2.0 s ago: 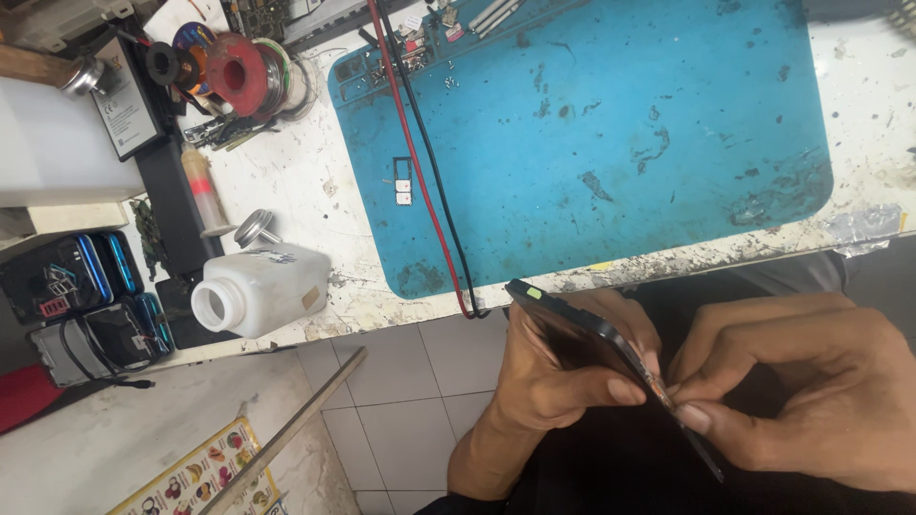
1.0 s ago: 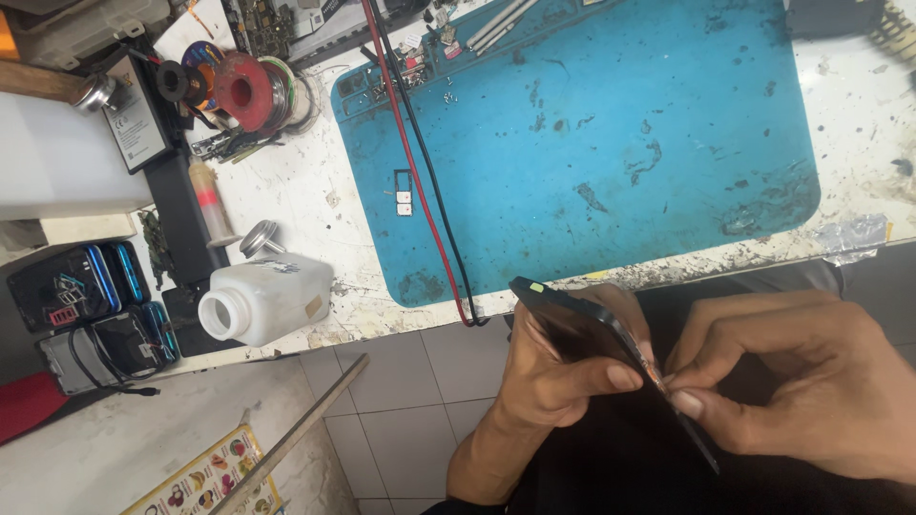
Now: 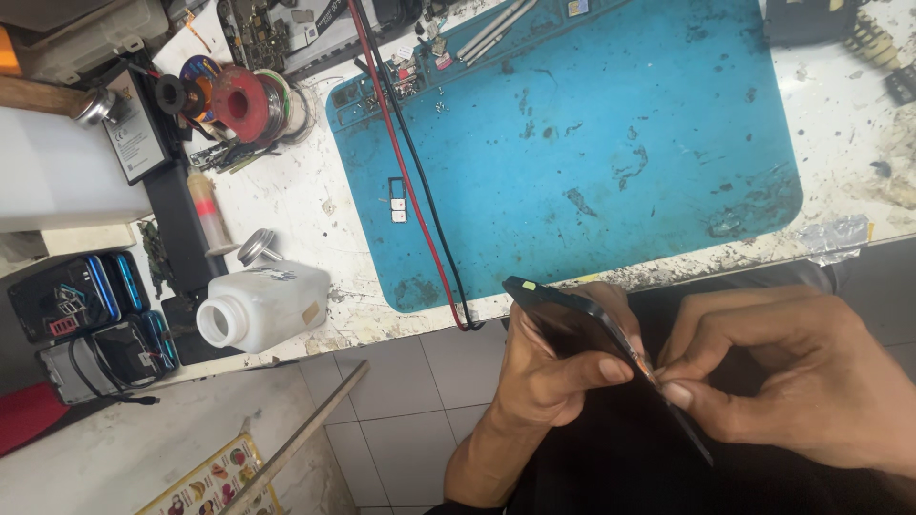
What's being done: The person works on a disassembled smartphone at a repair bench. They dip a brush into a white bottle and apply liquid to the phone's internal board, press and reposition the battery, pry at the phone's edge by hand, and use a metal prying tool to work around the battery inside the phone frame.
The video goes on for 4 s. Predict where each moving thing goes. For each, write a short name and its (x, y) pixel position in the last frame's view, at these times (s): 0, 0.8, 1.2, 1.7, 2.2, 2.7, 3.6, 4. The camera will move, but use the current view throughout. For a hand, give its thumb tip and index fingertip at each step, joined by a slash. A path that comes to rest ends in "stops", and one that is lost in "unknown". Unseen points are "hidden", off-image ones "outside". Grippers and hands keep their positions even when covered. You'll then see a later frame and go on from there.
black smartphone with open back: (607, 356) (611, 358) (610, 359) (606, 315) (619, 305) (629, 302) (656, 325) (674, 262)
left hand: (627, 370)/(619, 353) (631, 373)/(625, 347) (630, 373)/(622, 356) (541, 279)/(572, 262) (477, 273)/(571, 229) (606, 283)/(629, 262) (555, 272)/(551, 322) (542, 257)/(575, 264)
right hand: (674, 403)/(676, 392) (679, 403)/(683, 394) (677, 405)/(681, 396) (644, 382)/(632, 307) (653, 367)/(648, 302) (683, 307)/(672, 289) (713, 335)/(722, 313) (762, 314)/(767, 255)

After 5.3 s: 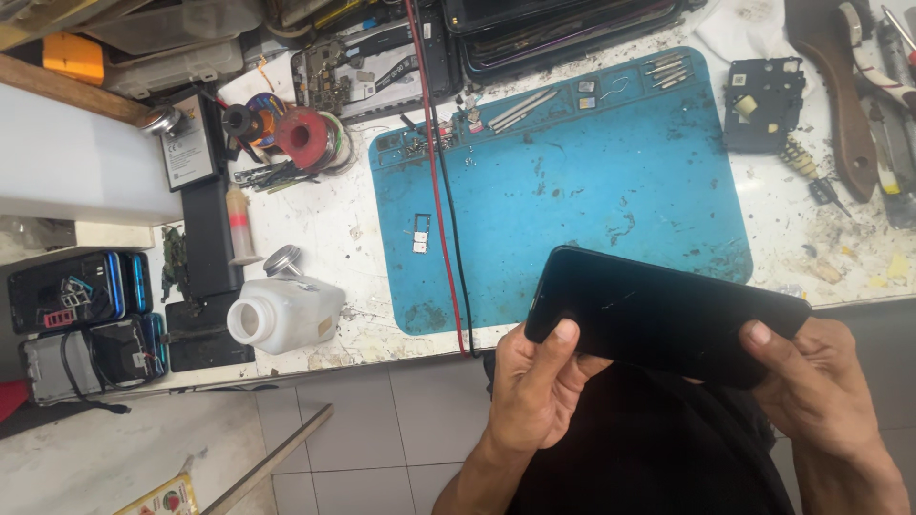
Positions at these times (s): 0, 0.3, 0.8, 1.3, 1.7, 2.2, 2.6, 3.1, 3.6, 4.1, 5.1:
black smartphone with open back: (666, 316) (654, 310) (665, 309) (622, 365) (655, 380) (651, 380) (656, 384) (670, 373) (679, 377) (676, 384) (574, 353)
left hand: (562, 323)/(600, 308) (558, 315)/(591, 303) (558, 307)/(574, 268) (623, 369)/(662, 324) (655, 395)/(687, 375) (656, 394)/(690, 364) (665, 406)/(683, 393) (678, 401)/(680, 381) (686, 402)/(691, 377) (679, 408)/(685, 386) (559, 337)/(622, 355)
right hand: (761, 334)/(731, 343) (748, 321)/(716, 319) (753, 332)/(739, 314) (682, 366)/(714, 276) (690, 352)/(690, 272) (673, 356)/(689, 268) (667, 364)/(684, 287) (667, 334)/(680, 290) (672, 326)/(683, 300) (675, 344)/(682, 309) (735, 361)/(701, 271)

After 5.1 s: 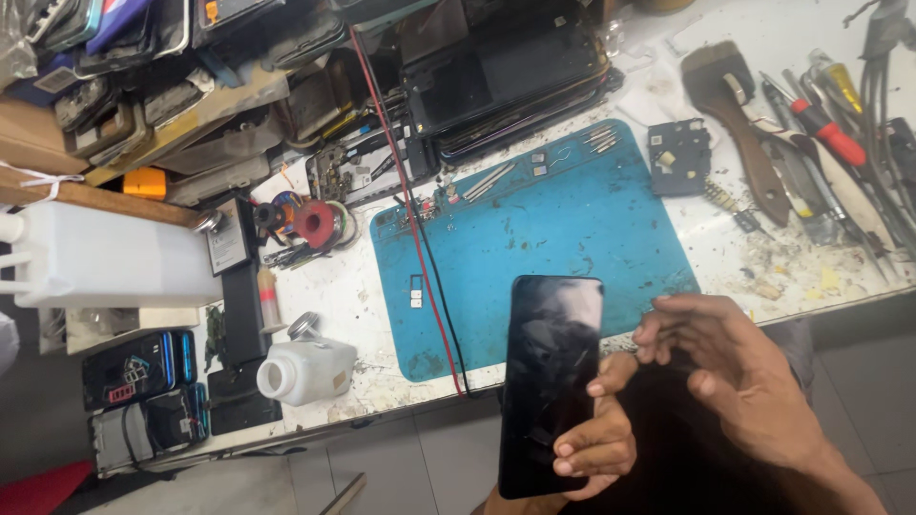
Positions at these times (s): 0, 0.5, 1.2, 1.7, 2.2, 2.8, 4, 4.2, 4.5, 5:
black smartphone with open back: (551, 386) (555, 373) (542, 343) (549, 344) (560, 271) (561, 286) (565, 292) (568, 296) (566, 295) (558, 290)
black plastic motherboard cover: (678, 157) (678, 157) (678, 157) (683, 158) (732, 209) (608, 260) (593, 246) stops
left hand: (537, 373)/(594, 384) (541, 358)/(585, 368) (471, 341)/(624, 309) (483, 338)/(621, 303) (583, 322)/(541, 228) (600, 338)/(595, 283) (586, 322)/(591, 287) (589, 324)/(595, 291) (591, 332)/(595, 297) (614, 394)/(608, 304)
right hand: (693, 380)/(661, 303) (685, 388)/(659, 356) (683, 281)/(681, 267) (677, 207)/(701, 129) (728, 271)/(739, 160) (653, 330)/(626, 249) (665, 318)/(639, 261) (673, 331)/(645, 270) (653, 320)/(631, 253) (675, 307)/(655, 260)

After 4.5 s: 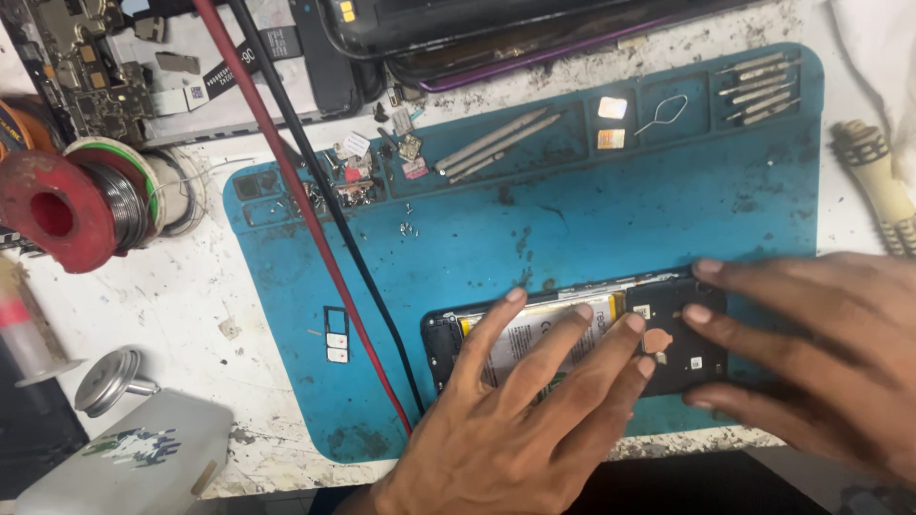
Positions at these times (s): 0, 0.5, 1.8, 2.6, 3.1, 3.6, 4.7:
black smartphone with open back: (575, 345) (563, 334) (559, 342) (550, 337) (553, 346) (548, 341) (545, 329)
black plastic motherboard cover: (677, 333) (668, 338) (670, 346) (658, 325) (660, 329) (655, 328) (647, 334)
left hand: (621, 438)/(630, 375) (629, 503)/(649, 390) (681, 472)/(619, 297) (622, 335)/(636, 298) (632, 341)/(641, 309) (644, 360)/(630, 300) (639, 452)/(626, 324)
right hand: (694, 401)/(695, 308) (726, 383)/(727, 325) (690, 338)/(695, 288) (699, 356)/(681, 288) (723, 377)/(680, 288) (729, 335)/(705, 278) (664, 375)/(676, 338)

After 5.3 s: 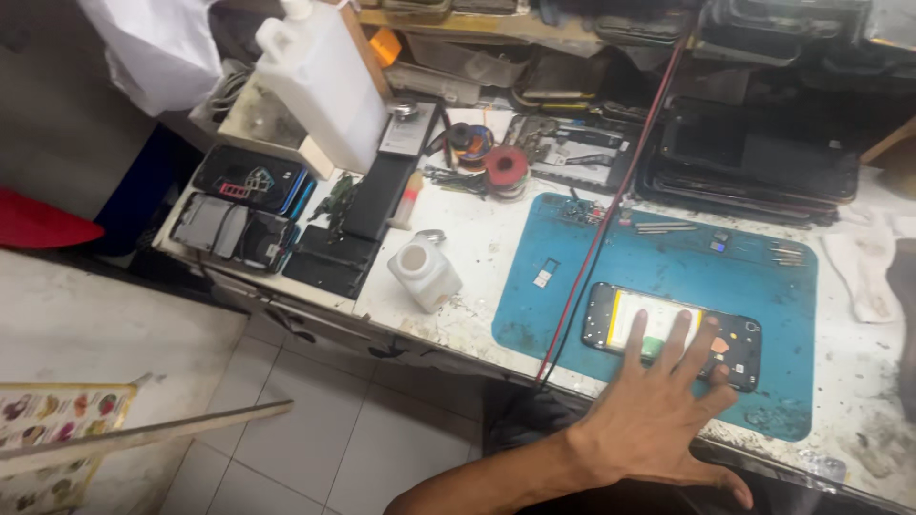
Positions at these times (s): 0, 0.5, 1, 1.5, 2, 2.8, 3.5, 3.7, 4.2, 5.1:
cream-handled screwdriver: (869, 364) (901, 391) (906, 393) (912, 396) outside outside (882, 442) (905, 419) (858, 412) (801, 396)
left hand: (744, 504)/(715, 381) (629, 282)/(639, 266) (606, 247)/(603, 243) (666, 349)/(665, 318) (734, 509)/(718, 452) (735, 469)/(722, 431) (725, 428)/(714, 356) (702, 419)/(702, 347) (701, 423)/(711, 389) (700, 423)/(714, 389)
right hand: (864, 369)/(865, 354) (861, 397)/(882, 369) (860, 396)/(889, 381) (841, 395)/outside outside outside/(790, 502) (811, 421)/(830, 413) (846, 395)/(862, 386) (786, 393)/(824, 377) (750, 432)/(827, 384)

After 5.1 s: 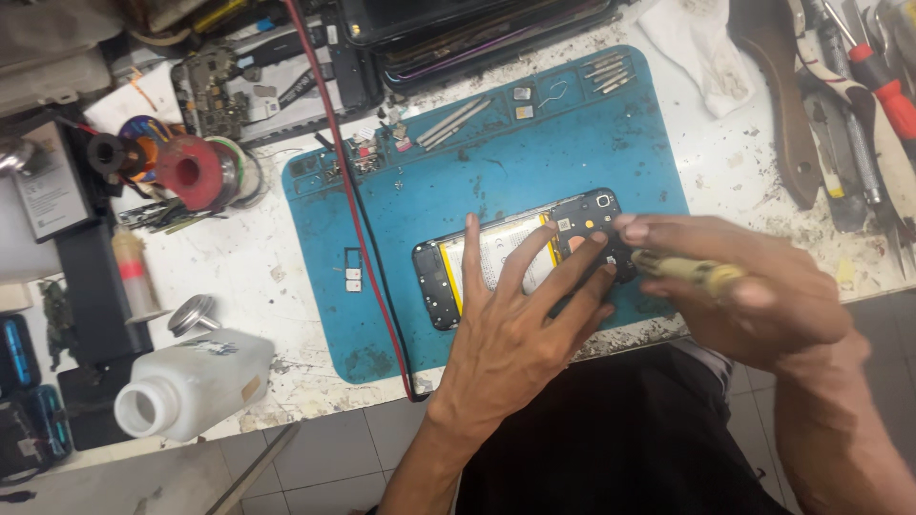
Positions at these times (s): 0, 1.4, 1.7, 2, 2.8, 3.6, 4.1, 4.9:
cream-handled screwdriver: (690, 270) (652, 203) (651, 205) (663, 189) (787, 371) (748, 360) (742, 262) (649, 325)
left hand: (608, 316)/(605, 273) (410, 167)/(399, 163) (402, 168)/(389, 169) (403, 179)/(390, 173) (610, 411)/(568, 411) (583, 344)/(564, 348) (588, 320)/(565, 276) (581, 311)/(569, 268)
right hand: (655, 318)/(710, 267) (649, 256)/(693, 192) (654, 249)/(685, 193) (644, 241)/(703, 163) (770, 381)/(733, 340) (656, 349)/(653, 315) (669, 275)/(683, 251) (613, 328)/(622, 300)

